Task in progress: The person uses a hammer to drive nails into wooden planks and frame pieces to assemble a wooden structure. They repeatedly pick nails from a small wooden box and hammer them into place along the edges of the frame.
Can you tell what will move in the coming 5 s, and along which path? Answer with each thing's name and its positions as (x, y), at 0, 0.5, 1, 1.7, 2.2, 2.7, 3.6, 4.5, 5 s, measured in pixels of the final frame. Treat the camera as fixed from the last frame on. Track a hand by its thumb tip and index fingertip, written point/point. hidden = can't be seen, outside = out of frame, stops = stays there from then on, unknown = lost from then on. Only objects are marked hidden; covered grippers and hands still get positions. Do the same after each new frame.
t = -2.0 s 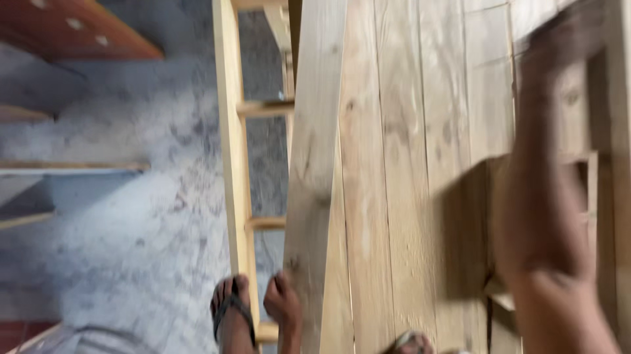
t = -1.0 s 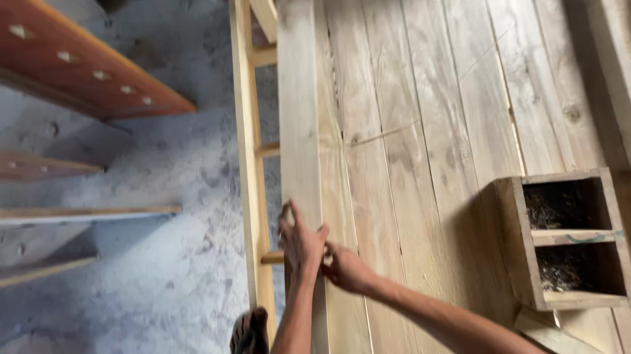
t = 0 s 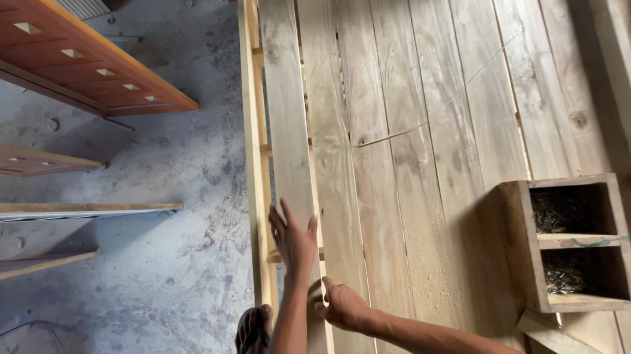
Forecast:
long pale wooden plank: (292, 162) (287, 160) (282, 165) (275, 151) hidden hidden hidden hidden hidden
left hand: (320, 224)/(281, 203) (317, 221)/(278, 192) (317, 219)/(305, 197) (299, 190)/(299, 172) (356, 179)/(362, 157) (618, 348)/(625, 334) outside/(617, 291) (485, 269)/(495, 265) unknown
right hand: (323, 306)/(329, 281) (314, 325)/(319, 288) (308, 326)/(316, 315) (350, 332)/(345, 299) outside outside outside outside outside

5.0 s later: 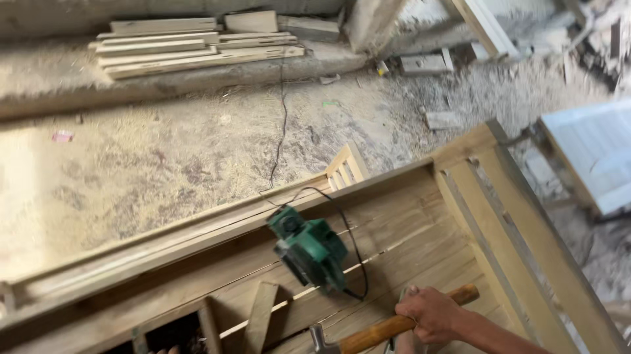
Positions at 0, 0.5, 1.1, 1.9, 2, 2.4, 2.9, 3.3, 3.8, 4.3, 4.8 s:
claw hammer with wooden handle: (380, 332) (364, 287) (425, 287) (432, 287) (444, 269) (442, 235) (480, 246) (463, 231) (446, 227) (418, 237) (409, 270)
small bunch of metal nails: hidden hidden (403, 215) (419, 196) (419, 197) (420, 195) hidden hidden hidden hidden (354, 244)
right hand: (414, 321)/(410, 318) (405, 307)/(407, 303) (431, 298)/(432, 306) (438, 290)/(439, 303) (445, 274)/(447, 292) (445, 242)/(448, 253) (458, 240)/(458, 256) (451, 230)/(452, 244) (441, 236)/(447, 248) (416, 245)/(425, 262) (413, 286)/(419, 290)

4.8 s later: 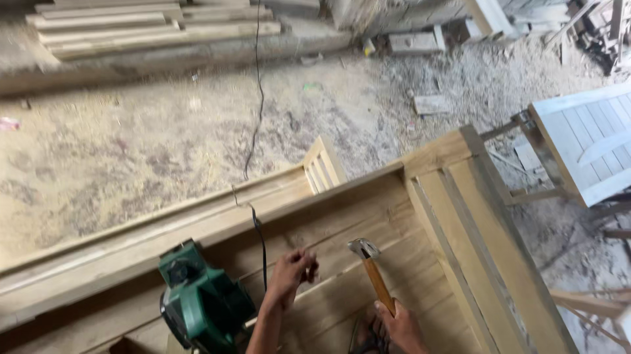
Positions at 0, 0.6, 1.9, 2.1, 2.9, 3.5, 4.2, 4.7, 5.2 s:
claw hammer with wooden handle: (377, 281) (388, 308) (351, 249) (378, 251) (352, 247) (192, 328) (342, 268) (296, 353) (277, 349)
green electric planer: (202, 300) (202, 300) (202, 300) (202, 300) (202, 300) (202, 300) (202, 300) (202, 300) (217, 288)
small bunch of metal nails: (309, 262) (315, 226) (285, 223) (285, 221) (216, 258) (158, 290) (127, 329) outside (118, 319)
left hand: (310, 252)/(314, 259) (317, 228)/(316, 224) (287, 220)/(287, 218) (287, 220)/(290, 218) (67, 318)/(99, 299) (154, 300)/(152, 291) (172, 272)/(176, 266) outside (110, 324)/(130, 321)
right hand: (378, 302)/(385, 304) (384, 327)/(391, 330) (363, 262)/(370, 261) (367, 264)/(373, 264) (358, 265)/(368, 268) (245, 323)/(254, 295) (373, 282)/(389, 267) (318, 339)/(312, 328) (244, 267)/(258, 259)

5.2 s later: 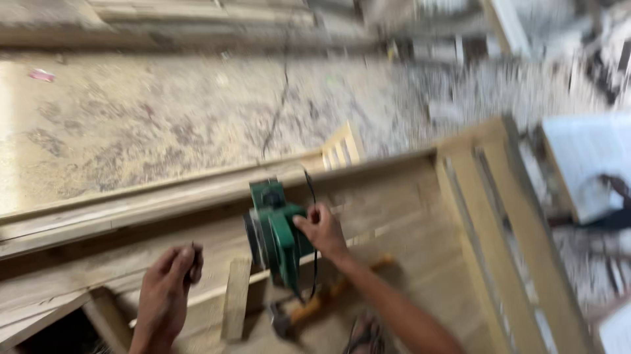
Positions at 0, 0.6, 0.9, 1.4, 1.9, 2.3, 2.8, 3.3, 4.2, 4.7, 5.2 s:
green electric planer: (278, 234) (290, 229) (305, 149) (223, 147) (234, 199) (246, 193) (246, 187) (244, 193) (239, 141) (222, 161) (221, 174)
small bunch of metal nails: (194, 248) hidden hidden hidden (146, 202) (143, 206) (143, 208) (143, 210) hidden hidden (145, 199)
left hand: (189, 251)/(202, 253) (154, 183)/(155, 188) (150, 198)/(154, 207) (143, 201)/(144, 206) (146, 206)/(144, 210) (142, 209)/(142, 213) (141, 213)/(141, 216) (140, 214)/(140, 219) (149, 205)/(147, 214) (143, 209)/(141, 217) (147, 204)/(146, 212)
right hand: (296, 222)/(307, 218) (298, 237)/(302, 230) (325, 182)/(333, 167) (225, 161)/(237, 147) (247, 206)/(246, 200) (257, 203)/(255, 197) (255, 190)/(254, 192) (248, 202)/(248, 197) (228, 141)/(233, 135) (237, 159)/(235, 161) (261, 171)/(272, 173)

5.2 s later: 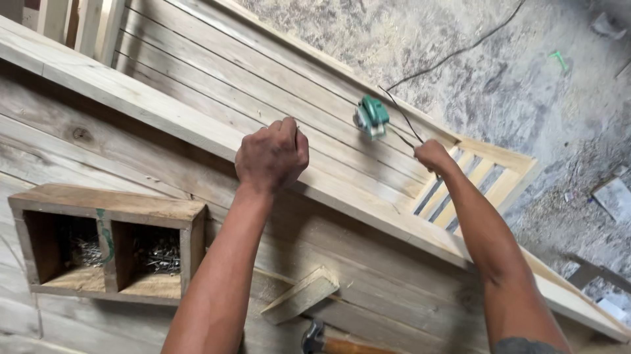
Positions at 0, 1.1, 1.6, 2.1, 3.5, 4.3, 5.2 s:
claw hammer with wooden handle: (343, 346) outside outside (415, 340) (318, 297) (271, 263) outside
green electric planer: (372, 116) (381, 140) stops
short wooden block: (301, 297) (301, 297) (301, 297) (301, 297) (301, 297) (301, 297) (332, 278)
small bunch of metal nails: (296, 126) hidden (375, 230) (380, 239) (216, 173) (255, 172) hidden
left hand: (294, 135)/(287, 141) (291, 106)/(290, 105) (377, 236)/(386, 231) (375, 240)/(387, 237) (213, 171)/(211, 157) (254, 176)/(260, 168) (313, 293)/(322, 247)
right hand: (412, 150)/(420, 161) outside/(373, 341) outside (390, 342)/(394, 337) (333, 298)/(343, 296) (280, 265)/(298, 266) outside

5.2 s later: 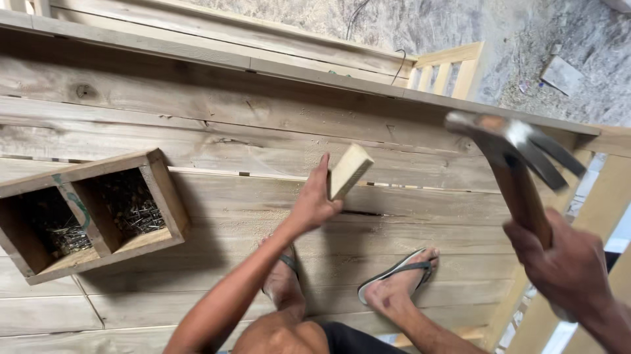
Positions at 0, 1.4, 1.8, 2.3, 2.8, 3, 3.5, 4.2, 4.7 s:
claw hammer with wooden handle: (523, 192) (384, 199) (414, 214) (380, 185) (394, 190) (399, 196) (388, 184) (429, 191) (430, 196)
short wooden block: (348, 171) (329, 146) (338, 150) (339, 143) (343, 139) (344, 138) (341, 138) (326, 119) (340, 137)
left hand: (337, 196)/(330, 153) (316, 144)/(325, 124) (356, 152)/(327, 128) (353, 138)/(327, 127) (359, 131)/(332, 125) (357, 133)/(335, 124) (356, 138)/(336, 126) (324, 135)/(324, 111) (361, 137)/(333, 126)
right hand: (502, 222)/(517, 223) (395, 223)/(407, 212) (413, 240)/(415, 233) (389, 209)/(396, 194) (396, 220)/(401, 203) (399, 220)/(402, 203) (393, 209)/(401, 197) (422, 209)/(427, 213) (421, 214)/(420, 213)

